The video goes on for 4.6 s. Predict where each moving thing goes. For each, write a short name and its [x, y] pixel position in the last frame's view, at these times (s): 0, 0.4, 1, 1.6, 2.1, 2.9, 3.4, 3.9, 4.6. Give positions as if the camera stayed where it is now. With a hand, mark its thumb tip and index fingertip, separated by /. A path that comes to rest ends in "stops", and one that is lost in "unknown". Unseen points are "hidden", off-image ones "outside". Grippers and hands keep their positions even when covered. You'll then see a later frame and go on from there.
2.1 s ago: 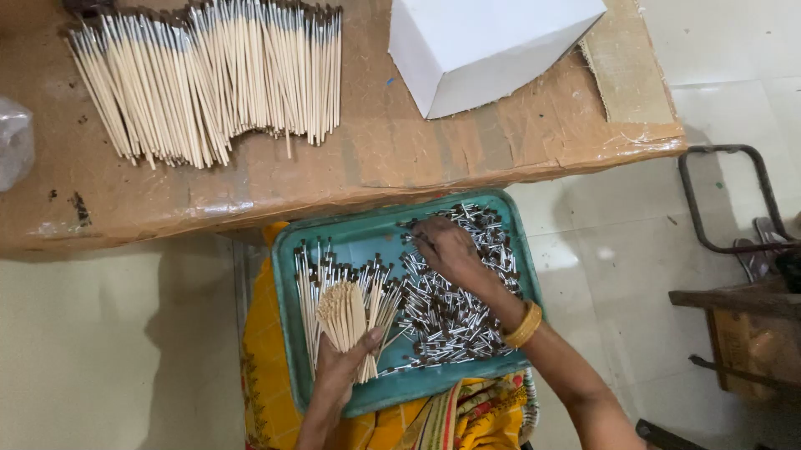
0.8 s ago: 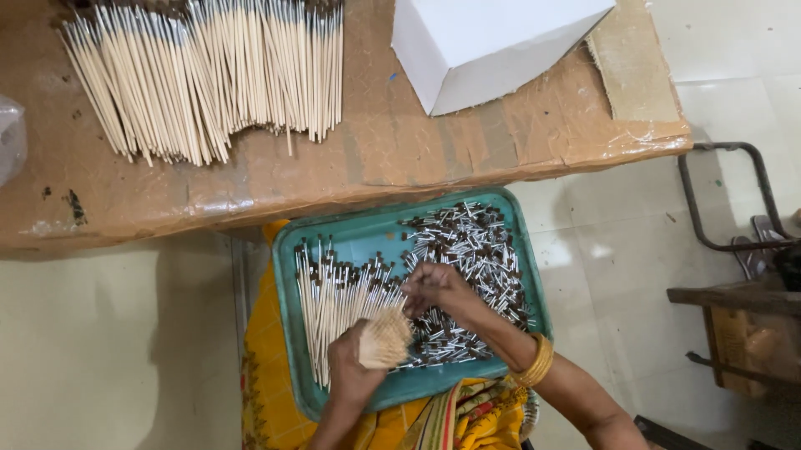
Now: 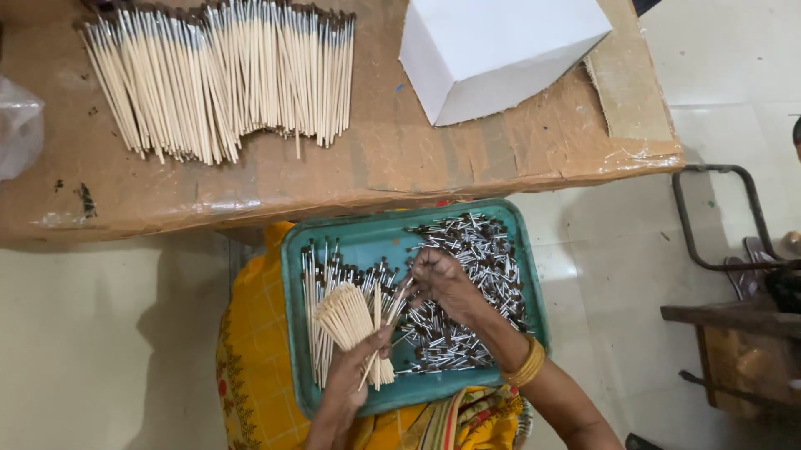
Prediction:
bundle of wooden brush handles: [352, 328] [359, 327] [349, 339] [360, 324] [362, 324] [343, 343] [355, 327] [373, 338] [380, 345]
left hand: [383, 332]/[382, 324] [389, 336]/[391, 330] [375, 353]/[364, 344] [392, 332]/[387, 324] [396, 335]/[387, 322] [369, 354]/[360, 347] [383, 336]/[383, 327] [392, 346]/[386, 323] [380, 352]/[369, 333]
right hand: [417, 267]/[416, 273] [422, 276]/[424, 282] [418, 257]/[409, 242] [423, 274]/[423, 275] [428, 278]/[430, 280] [408, 249]/[407, 236] [419, 272]/[416, 277] [406, 285]/[406, 289] [402, 279]/[397, 286]

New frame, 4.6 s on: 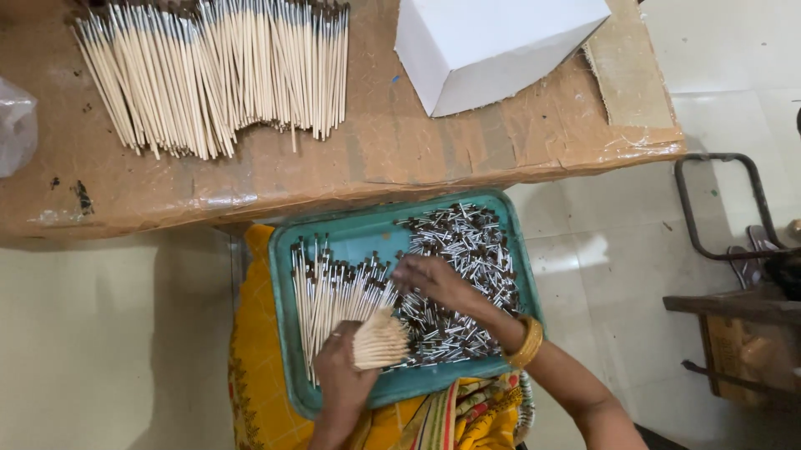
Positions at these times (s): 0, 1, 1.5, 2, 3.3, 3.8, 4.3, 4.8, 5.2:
bundle of wooden brush handles: [378, 341] [344, 327] [359, 320] [338, 338] [362, 320] [346, 334] [350, 322] [349, 316] [355, 320]
left hand: [377, 348]/[366, 329] [376, 336]/[374, 327] [393, 330]/[384, 319] [366, 350]/[362, 344] [394, 331]/[390, 320] [374, 343]/[367, 332] [380, 327]/[378, 315] [383, 322]/[373, 308] [389, 329]/[387, 314]
right hand: [399, 274]/[395, 282] [414, 267]/[414, 266] [417, 279]/[418, 283] [415, 249]/[406, 237] [424, 266]/[426, 269] [415, 252]/[404, 235] [410, 261]/[407, 263] [401, 300]/[399, 304] [423, 265]/[422, 268]

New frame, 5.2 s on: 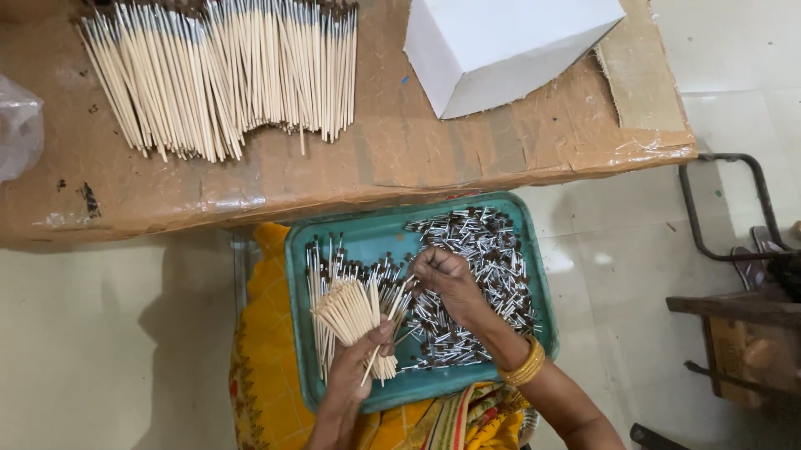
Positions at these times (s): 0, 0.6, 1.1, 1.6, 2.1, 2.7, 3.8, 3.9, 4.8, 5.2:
bundle of wooden brush handles: [352, 321] [382, 328] [346, 336] [336, 335] [351, 329] [340, 343] [358, 329] [359, 329] [348, 340] [337, 335]
left hand: [385, 330]/[383, 316] [397, 332]/[389, 320] [374, 347]/[369, 338] [366, 341]/[363, 330] [383, 336]/[372, 324] [367, 358]/[362, 349] [393, 341]/[392, 326] [392, 340]/[392, 329] [373, 350]/[363, 340] [366, 346]/[361, 338]
right hand: [419, 266]/[418, 269] [414, 278]/[415, 282] [410, 242]/[405, 232] [401, 265]/[399, 268] [404, 283]/[404, 288] [415, 244]/[406, 233] [417, 273]/[417, 277] [418, 274]/[418, 279] [419, 240]/[406, 226] [406, 234]/[407, 230]

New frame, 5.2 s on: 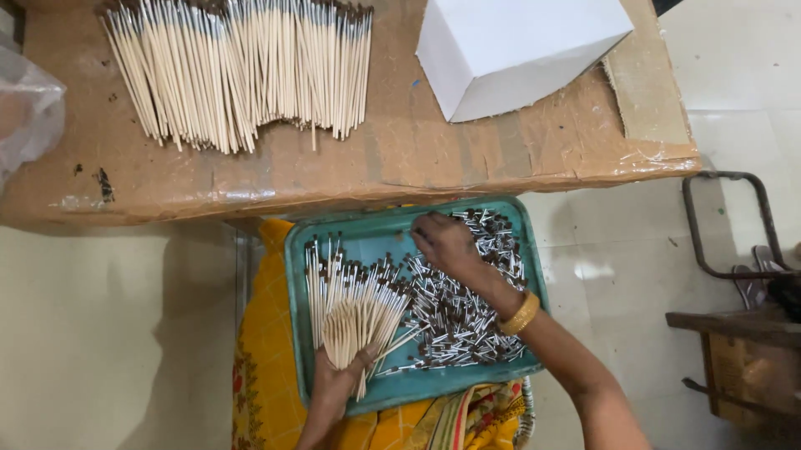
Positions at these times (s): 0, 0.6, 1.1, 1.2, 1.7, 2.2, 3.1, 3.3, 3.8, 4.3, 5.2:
bundle of wooden brush handles: [344, 335] [361, 321] [343, 338] [343, 336] [359, 325] [364, 337] [328, 339] [334, 330] [352, 325] [347, 342] [361, 324]
left hand: [373, 347]/[368, 339] [395, 332]/[385, 323] [367, 351]/[360, 340] [370, 346]/[364, 336] [388, 332]/[387, 324] [373, 349]/[366, 332] [357, 351]/[357, 344] [364, 337]/[364, 329] [382, 335]/[378, 326] [367, 353]/[356, 341] [388, 335]/[389, 327]
right hand: [416, 237]/[418, 233] [417, 283]/[418, 287] [412, 241]/[409, 230] [414, 251]/[403, 240] [420, 271]/[421, 274] [432, 251]/[415, 241] [406, 245]/[407, 244] [404, 260]/[402, 259] [409, 281]/[410, 284] [414, 243]/[406, 234] [422, 269]/[422, 273]

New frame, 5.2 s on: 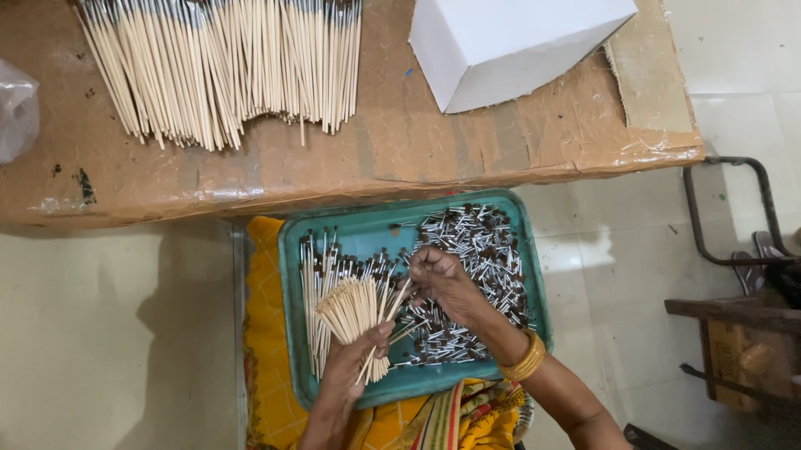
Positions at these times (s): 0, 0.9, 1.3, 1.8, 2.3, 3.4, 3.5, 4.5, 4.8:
bundle of wooden brush handles: [354, 320] [388, 350] [337, 337] [348, 319] [377, 340] [346, 319] [356, 322] [336, 324] [345, 324]
left hand: [382, 331]/[382, 322] [395, 343]/[385, 328] [360, 346]/[353, 336] [375, 328]/[378, 317] [381, 348]/[367, 323] [376, 328]/[372, 314] [385, 328]/[380, 314] [366, 329]/[366, 320] [372, 330]/[377, 324]
right hand: [415, 264]/[415, 269] [401, 282]/[406, 287] [409, 237]/[406, 228] [412, 264]/[410, 265] [392, 280]/[399, 285] [406, 276]/[407, 278] [403, 281]/[406, 283] [404, 263]/[401, 260] [411, 264]/[409, 268]

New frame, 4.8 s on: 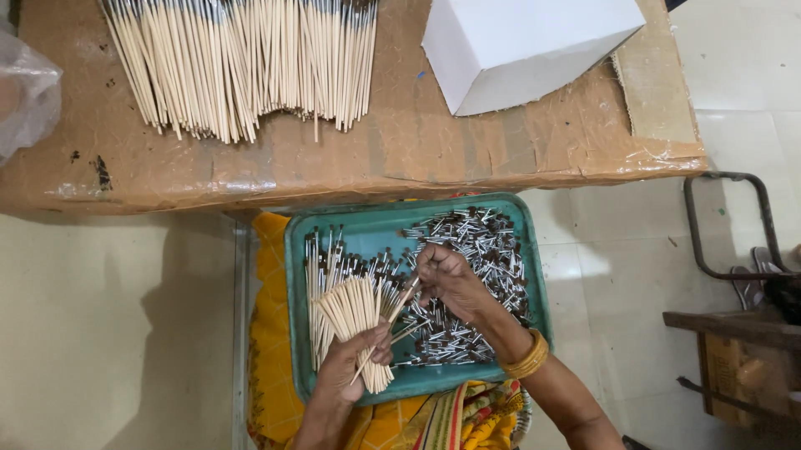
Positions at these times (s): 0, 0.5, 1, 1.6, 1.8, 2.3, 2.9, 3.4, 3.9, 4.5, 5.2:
bundle of wooden brush handles: [354, 323] [392, 346] [335, 335] [354, 322] [354, 322] [382, 346] [339, 324] [355, 324] [353, 323] [362, 323] [363, 325]
single wooden brush handle: hidden hidden hidden hidden hidden hidden hidden [377, 343] [390, 322] [384, 338] [389, 338]
left hand: [381, 330]/[386, 324] [403, 346]/[388, 324] [360, 349]/[354, 341] [383, 329]/[384, 319] [383, 329]/[383, 320] [383, 350]/[371, 332] [373, 331]/[363, 312] [383, 331]/[385, 326] [384, 329]/[381, 321] [390, 333]/[393, 326] [394, 333]/[394, 324]
right hand: [421, 265]/[420, 269] [411, 284]/[411, 291] [422, 241]/[407, 231] [415, 269]/[415, 271] [420, 268]/[421, 271] [404, 280]/[405, 287] [404, 256]/[406, 253] [418, 271]/[419, 276] [419, 274]/[419, 280] [429, 270]/[425, 277] [426, 274]/[425, 280]

